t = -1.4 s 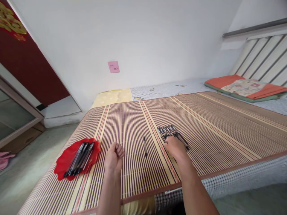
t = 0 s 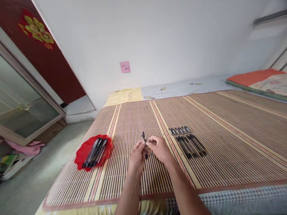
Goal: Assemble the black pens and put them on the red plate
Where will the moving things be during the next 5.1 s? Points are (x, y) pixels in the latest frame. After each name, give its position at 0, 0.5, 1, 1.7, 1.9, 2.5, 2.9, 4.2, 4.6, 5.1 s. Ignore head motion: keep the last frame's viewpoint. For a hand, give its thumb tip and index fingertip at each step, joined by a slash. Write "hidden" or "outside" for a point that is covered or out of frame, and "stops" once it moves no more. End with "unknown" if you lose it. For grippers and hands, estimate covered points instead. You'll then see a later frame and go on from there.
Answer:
black pen (barrel): (145, 145) (148, 143) (147, 142) (153, 144) (155, 145) (157, 147) (151, 146) (156, 148) stops
thin pen refill with tip: (147, 142) (152, 136) (151, 142) (169, 129) (170, 131) (166, 134) hidden hidden hidden hidden
left hand: (147, 141)/(148, 142) (151, 142)/(149, 145) (150, 141)/(150, 144) (151, 143)/(155, 147) (153, 145)/(156, 147) (155, 146)/(159, 150) (151, 143)/(155, 140) (154, 144)/(159, 143) stops
right hand: (147, 143)/(147, 145) (152, 135)/(152, 136) (153, 135)/(153, 138) (180, 122)/(177, 122) (180, 122)/(177, 122) (172, 128)/(168, 126) (163, 132)/(157, 128) (161, 134)/(157, 134) (159, 136)/(156, 134) (158, 135)/(155, 134)

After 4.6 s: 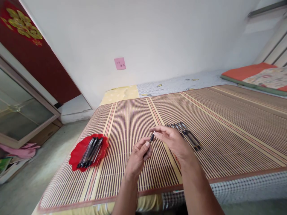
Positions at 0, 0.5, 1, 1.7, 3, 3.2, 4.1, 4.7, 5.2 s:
black pen (barrel): (148, 145) (148, 145) (148, 144) (147, 144) (138, 141) (139, 142) (147, 143) (148, 142) (149, 140)
clear and black pen cap: (166, 126) (166, 126) (166, 126) (166, 126) (162, 128) (162, 128) (158, 125) (157, 127) (152, 130)
left hand: (150, 141)/(153, 140) (149, 141)/(153, 140) (150, 141)/(151, 140) (148, 140)/(152, 144) (142, 138)/(141, 140) (142, 138)/(142, 140) (149, 139)/(149, 144) stops
right hand: (153, 133)/(150, 131) (153, 132)/(149, 132) (152, 132)/(150, 131) (149, 130)/(146, 132) (165, 133)/(162, 132) (164, 133)/(161, 133) (155, 126)/(156, 124) (154, 129)/(154, 128) (147, 135)/(149, 136)

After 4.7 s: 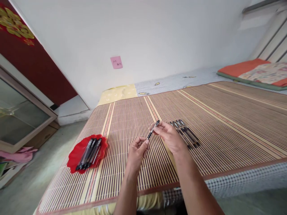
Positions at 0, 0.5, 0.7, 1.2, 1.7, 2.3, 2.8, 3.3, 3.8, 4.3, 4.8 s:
black pen (barrel): (147, 140) (148, 139) (144, 138) (89, 143) (88, 149) (89, 147) (89, 145) hidden hidden hidden hidden
black pen (barrel): (183, 142) (183, 142) (183, 142) (183, 142) (183, 142) (183, 142) (183, 142) (183, 142) (183, 142) (179, 139) (174, 135)
clear and black pen cap: (156, 125) (151, 129) (146, 128) (90, 137) (90, 144) (90, 144) (90, 143) hidden hidden hidden hidden
left hand: (150, 139)/(148, 143) (149, 140)/(148, 143) (145, 139)/(145, 142) (88, 147)/(88, 147) (90, 152)/(88, 152) (95, 155)/(91, 153) (92, 153)/(92, 150) (92, 149)/(89, 149) (92, 139)/(90, 146) (125, 135)/(121, 144) (123, 136)/(119, 145)
right hand: (153, 128)/(152, 126) (146, 134)/(148, 135) (149, 130)/(147, 129) (155, 127)/(154, 129) (154, 130)/(153, 131) (155, 131)/(154, 133) (154, 131)/(153, 133) (155, 131)/(153, 133) (153, 133)/(152, 136) (162, 135)/(159, 139) (180, 138)/(177, 141)

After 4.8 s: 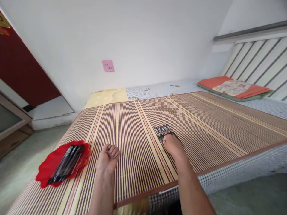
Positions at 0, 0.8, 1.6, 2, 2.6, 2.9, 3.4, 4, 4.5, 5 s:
black pen (barrel): (161, 140) (148, 151) (148, 151) (149, 148) (132, 144) (135, 143) (137, 142) (142, 143) (143, 145) (142, 147)
thin pen refill with tip: hidden (159, 141) (156, 140) (149, 142) (141, 135) (143, 136) (143, 140) (159, 128) (161, 130) (148, 134)
left hand: (111, 142)/(106, 151) (112, 139)/(109, 151) (130, 141)/(133, 143) (135, 142)/(136, 145) (139, 143)/(139, 147) (142, 143)/(139, 150) (140, 143)/(143, 147) (142, 146)/(147, 143) (144, 148)/(147, 145) (142, 146)/(151, 148)
right hand: (167, 142)/(164, 146) (162, 144)/(161, 146) (155, 142)/(155, 143) (150, 144)/(151, 145) (137, 139)/(140, 140) (148, 128)/(146, 131) (147, 129)/(147, 131) (172, 120)/(170, 121) (170, 121)/(169, 120) (148, 132)/(144, 132)

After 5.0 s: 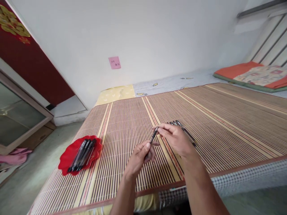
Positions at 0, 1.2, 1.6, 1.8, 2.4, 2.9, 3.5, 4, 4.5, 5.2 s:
black pen (barrel): (150, 145) (152, 146) (151, 146) (152, 146) (152, 144) (136, 139) (139, 137) (144, 138) (146, 139) (147, 139)
clear and black pen cap: (165, 126) (165, 126) (165, 126) (165, 126) (165, 126) (165, 125) (153, 133) (159, 124) (160, 122) (152, 130)
left hand: (151, 142)/(160, 145) (153, 143)/(161, 148) (153, 143)/(161, 149) (153, 144)/(161, 149) (157, 145)/(158, 147) (140, 136)/(142, 139) (138, 135)/(143, 139) (145, 138)/(144, 141) (148, 140)/(147, 143) (145, 140)/(147, 144)
right hand: (157, 128)/(152, 128) (158, 128)/(155, 129) (158, 127)/(155, 129) (159, 126)/(157, 129) (154, 128)/(156, 131) (156, 135)/(161, 129) (156, 135)/(155, 137) (157, 125)/(158, 125) (160, 122)/(160, 119) (151, 131)/(150, 129)

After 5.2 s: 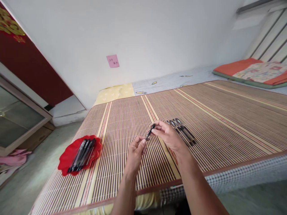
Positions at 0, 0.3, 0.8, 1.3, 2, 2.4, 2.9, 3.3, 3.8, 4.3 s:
black pen (barrel): (147, 138) (144, 137) (85, 147) (81, 152) hidden hidden hidden hidden hidden hidden
black pen (barrel): (183, 140) (183, 140) (183, 140) (183, 140) (183, 140) (179, 138) (165, 142) stops
thin pen refill with tip: hidden hidden hidden hidden hidden hidden (174, 133) (174, 131) (166, 143) (158, 134)
clear and black pen cap: (152, 128) (147, 128) (87, 139) (83, 147) hidden hidden hidden hidden hidden hidden
left hand: (145, 138)/(147, 142) (145, 137)/(145, 141) (84, 150)/(85, 149) (79, 151)/(79, 151) (122, 138)/(121, 137) (119, 137)/(119, 137) (121, 138)/(121, 138) (125, 137)/(125, 138) (126, 138)/(126, 139) (127, 138)/(128, 139)
right hand: (150, 130)/(150, 127) (149, 132)/(150, 130) (151, 134)/(151, 134) (152, 134)/(152, 135) (175, 130)/(172, 133) (178, 134)/(176, 138) (175, 135)/(174, 137) (176, 133)/(174, 133) (170, 138)/(170, 140) (161, 137)/(160, 138)

